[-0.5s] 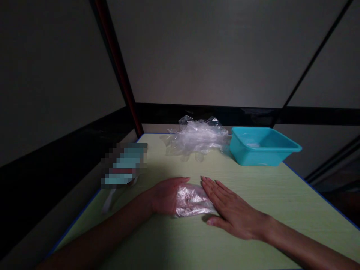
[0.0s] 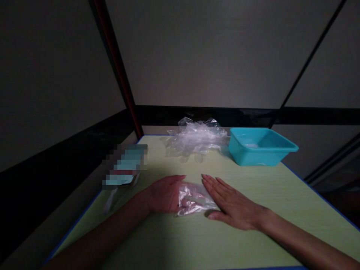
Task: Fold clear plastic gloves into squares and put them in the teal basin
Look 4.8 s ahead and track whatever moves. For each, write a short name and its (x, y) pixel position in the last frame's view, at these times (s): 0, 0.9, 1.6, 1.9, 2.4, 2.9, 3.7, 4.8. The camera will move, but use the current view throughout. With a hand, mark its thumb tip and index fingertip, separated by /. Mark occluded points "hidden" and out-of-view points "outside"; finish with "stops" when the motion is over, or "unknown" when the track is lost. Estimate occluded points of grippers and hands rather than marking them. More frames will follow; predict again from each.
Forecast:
clear plastic glove: (198, 198) hidden (198, 199) (199, 199) (200, 199) (201, 197) (207, 200) (202, 198)
left hand: (189, 177)/(204, 190) (174, 171)/(180, 171) (183, 187)/(183, 186) (183, 187)/(184, 187) (185, 189)/(187, 178) (182, 185)/(185, 176) (207, 215)/(214, 193) (201, 228)/(208, 196)

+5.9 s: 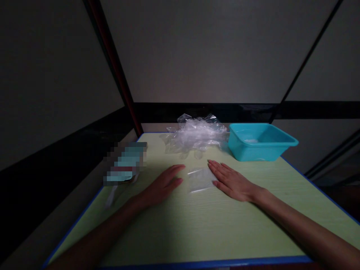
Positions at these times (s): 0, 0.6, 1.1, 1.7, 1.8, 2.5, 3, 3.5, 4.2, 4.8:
clear plastic glove: (202, 179) (202, 180) (201, 179) (201, 179) (201, 179) (197, 173) (207, 178) (207, 178) (213, 178) (211, 178)
left hand: (181, 179)/(185, 168) (183, 185)/(188, 181) (183, 184)/(188, 179) (184, 184)/(188, 180) (184, 184)/(187, 180) (224, 184)/(215, 164) (212, 188)/(202, 167) (205, 190)/(197, 170) (205, 199)/(209, 175) (197, 193)/(206, 180)

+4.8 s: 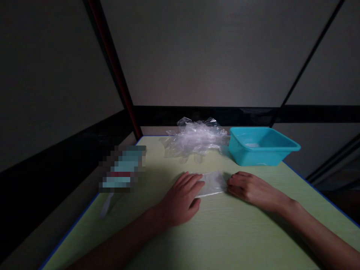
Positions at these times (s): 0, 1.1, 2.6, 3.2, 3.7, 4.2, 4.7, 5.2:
clear plastic glove: (212, 184) (204, 190) (206, 189) (206, 190) (212, 201) (213, 202) (209, 201) (208, 187)
left hand: (197, 200)/(207, 186) (183, 178)/(186, 180) (219, 243)/(230, 210) (219, 246)/(228, 210) (208, 223)/(213, 192) (204, 217)/(214, 196) (199, 194)/(205, 197) (202, 193)/(200, 203)
right hand: (229, 190)/(233, 194) (225, 222)/(224, 223) (229, 197)/(231, 203) (231, 211)/(236, 215) (229, 208)/(237, 213) (228, 211)/(235, 216) (229, 204)/(223, 206) (217, 180)/(219, 180)

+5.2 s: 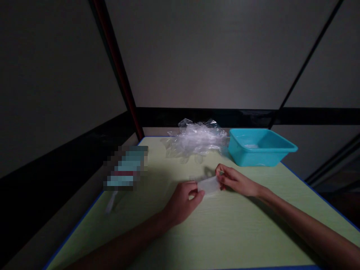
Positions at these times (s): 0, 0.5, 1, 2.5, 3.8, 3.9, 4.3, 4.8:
clear plastic glove: (208, 186) (204, 182) (203, 183) (202, 186) (202, 185) (201, 186) (201, 188) (200, 190)
left hand: (203, 191)/(200, 201) (198, 185)/(197, 188) (193, 181)/(191, 176) (209, 213)/(206, 183) (206, 217)/(202, 184) (205, 214)/(200, 183) (205, 210)/(201, 180) (208, 214)/(204, 183)
right hand: (217, 179)/(219, 179) (212, 178)/(211, 170) (210, 178)/(210, 169) (206, 196)/(198, 176) (204, 197)/(199, 177) (204, 198)/(201, 177) (202, 197)/(198, 174) (200, 202)/(196, 179)

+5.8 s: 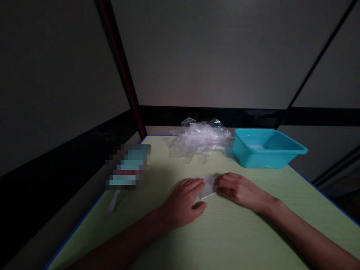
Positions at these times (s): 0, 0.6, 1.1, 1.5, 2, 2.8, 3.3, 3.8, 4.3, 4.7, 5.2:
clear plastic glove: (208, 187) (207, 186) (208, 186) (207, 188) (205, 186) (211, 176) (203, 182) (205, 189) (208, 196) (210, 193) (215, 180)
left hand: (204, 204)/(208, 185) (203, 202)/(208, 186) (202, 198)/(210, 188) (200, 181)/(196, 194) (197, 176)/(195, 187) (205, 187)/(201, 187) (200, 177)/(207, 181) unknown
right hand: (218, 192)/(214, 192) (219, 191)/(212, 192) (219, 184)/(216, 186) (216, 178)/(217, 181) (210, 187)/(208, 182) (216, 179)/(216, 170) (211, 199)/(199, 196) (218, 189)/(211, 168) (218, 190)/(203, 182) (215, 187)/(205, 176) (215, 180)/(211, 166)

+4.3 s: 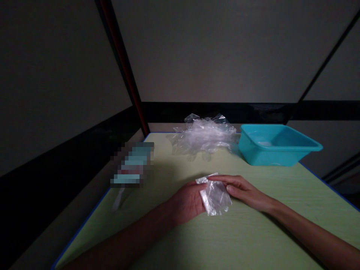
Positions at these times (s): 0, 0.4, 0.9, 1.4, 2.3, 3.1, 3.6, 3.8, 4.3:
clear plastic glove: (214, 195) (216, 191) (221, 178) (273, 153) (310, 142) (252, 162) (235, 166) (236, 168) (235, 171)
teal plastic basin: (277, 145) (277, 145) (277, 145) (277, 145) (270, 142) (268, 165) (261, 165) (265, 168) (266, 171)
left hand: (211, 185)/(218, 181) (214, 191)/(221, 186) (218, 197)/(221, 197) (231, 157)/(233, 156) (252, 137)/(250, 137) (226, 162)/(230, 156) (221, 166)/(226, 159) (223, 167)/(228, 160) (223, 169)/(229, 161)
right hand: (225, 189)/(209, 180) (222, 186)/(211, 174) (221, 178)/(216, 164) (276, 151)/(269, 139) (313, 140)/(311, 129) (259, 152)/(251, 151) (248, 160)/(239, 156) (242, 161)/(231, 157) (238, 165)/(223, 159)

